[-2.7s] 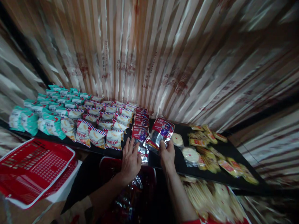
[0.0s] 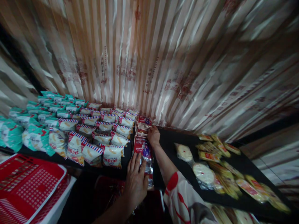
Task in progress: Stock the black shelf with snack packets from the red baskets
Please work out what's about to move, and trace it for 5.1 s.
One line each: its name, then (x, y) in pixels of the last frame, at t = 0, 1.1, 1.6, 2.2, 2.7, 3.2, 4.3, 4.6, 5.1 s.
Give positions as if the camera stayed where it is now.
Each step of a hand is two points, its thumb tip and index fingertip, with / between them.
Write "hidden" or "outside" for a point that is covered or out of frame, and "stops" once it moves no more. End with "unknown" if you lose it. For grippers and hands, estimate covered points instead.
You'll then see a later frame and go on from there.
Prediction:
red and silver snack packet: hidden hidden hidden (122, 223) (141, 212) (152, 151) (144, 132) stops
left hand: (145, 175)/(147, 160) outside/(123, 210) unknown
right hand: (150, 131)/(146, 130) (130, 216)/(127, 211) unknown

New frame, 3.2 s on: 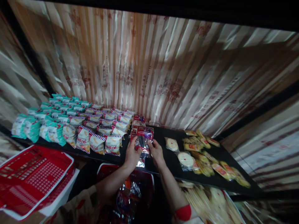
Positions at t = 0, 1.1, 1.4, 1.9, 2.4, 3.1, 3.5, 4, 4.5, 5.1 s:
red and silver snack packet: (144, 139) (139, 127) (140, 127) (138, 129) (138, 129) (138, 129) (138, 129) (138, 129) (138, 129) hidden
red and silver snack packet: hidden hidden hidden hidden (119, 200) (119, 201) (121, 199) (130, 190) (140, 170) (140, 137)
left hand: (138, 149)/(137, 138) (138, 138)/(136, 132) (138, 139)/(136, 131) (135, 176)/(142, 176) (114, 206)/(118, 203) (112, 203)/(116, 199) unknown
right hand: (148, 141)/(147, 141) (145, 130)/(145, 128) (146, 130)/(146, 127) (152, 154)/(153, 149) (124, 215)/(121, 200) (121, 218)/(118, 210) (121, 211)/(116, 206) (131, 195)/(131, 189) (143, 171)/(145, 163) (146, 139)/(147, 134)

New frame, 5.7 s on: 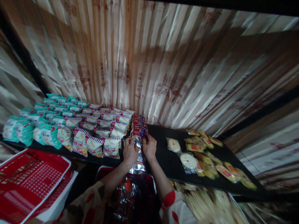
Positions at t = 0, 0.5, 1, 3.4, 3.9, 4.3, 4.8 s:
red and silver snack packet: hidden hidden hidden (118, 204) (120, 218) (127, 200) (129, 209)
left hand: (135, 147)/(134, 139) (137, 147)/(134, 137) (139, 146)/(135, 136) (113, 211)/(118, 207) (122, 205)/(121, 204) (110, 196)/(111, 185) (124, 210)/(126, 200)

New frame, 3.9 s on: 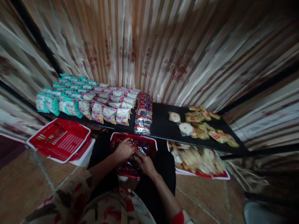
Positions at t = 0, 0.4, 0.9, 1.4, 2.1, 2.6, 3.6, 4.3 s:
red and silver snack packet: (133, 158) (138, 148) (140, 152) (148, 129) (146, 119) (146, 118) stops
left hand: (134, 152)/(133, 152) (126, 143)/(126, 138) (137, 149)/(138, 145) (144, 130)/(140, 121) (140, 123)/(140, 116) (141, 122)/(142, 116) (146, 106)/(141, 104) (145, 107)/(142, 101)
right hand: (135, 159)/(132, 154) (144, 157)/(143, 155) (148, 154)/(144, 152) (153, 130)/(151, 130) (151, 123)/(152, 120) (150, 118)/(153, 114) (148, 116)/(152, 112) (148, 116)/(151, 112)

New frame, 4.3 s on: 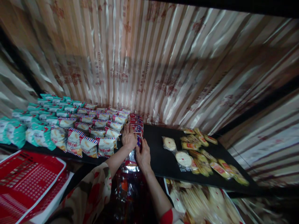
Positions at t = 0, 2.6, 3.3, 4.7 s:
red and silver snack packet: (134, 147) (130, 152) (130, 152) hidden
red and silver snack packet: hidden (110, 192) (129, 179) (135, 142)
left hand: (134, 133)/(131, 126) (105, 203)/(96, 187) (121, 188)/(116, 169) (132, 145)/(128, 138)
right hand: (137, 145)/(141, 139) (113, 212)/(113, 208) (132, 187)/(131, 181) (140, 143)/(141, 139)

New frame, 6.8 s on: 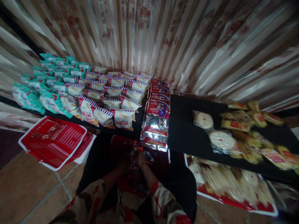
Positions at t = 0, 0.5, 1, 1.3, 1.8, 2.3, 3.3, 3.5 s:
red and silver snack packet: (134, 159) (132, 163) (124, 165) (122, 175) (136, 187) (165, 137) (161, 93) (160, 93)
right hand: (136, 155)/(134, 154) (133, 155)/(132, 158) (130, 176)/(124, 171) (133, 185)/(131, 178) (148, 186)/(149, 173) (179, 128)/(180, 124) (168, 89)/(170, 87) (166, 90)/(167, 86)

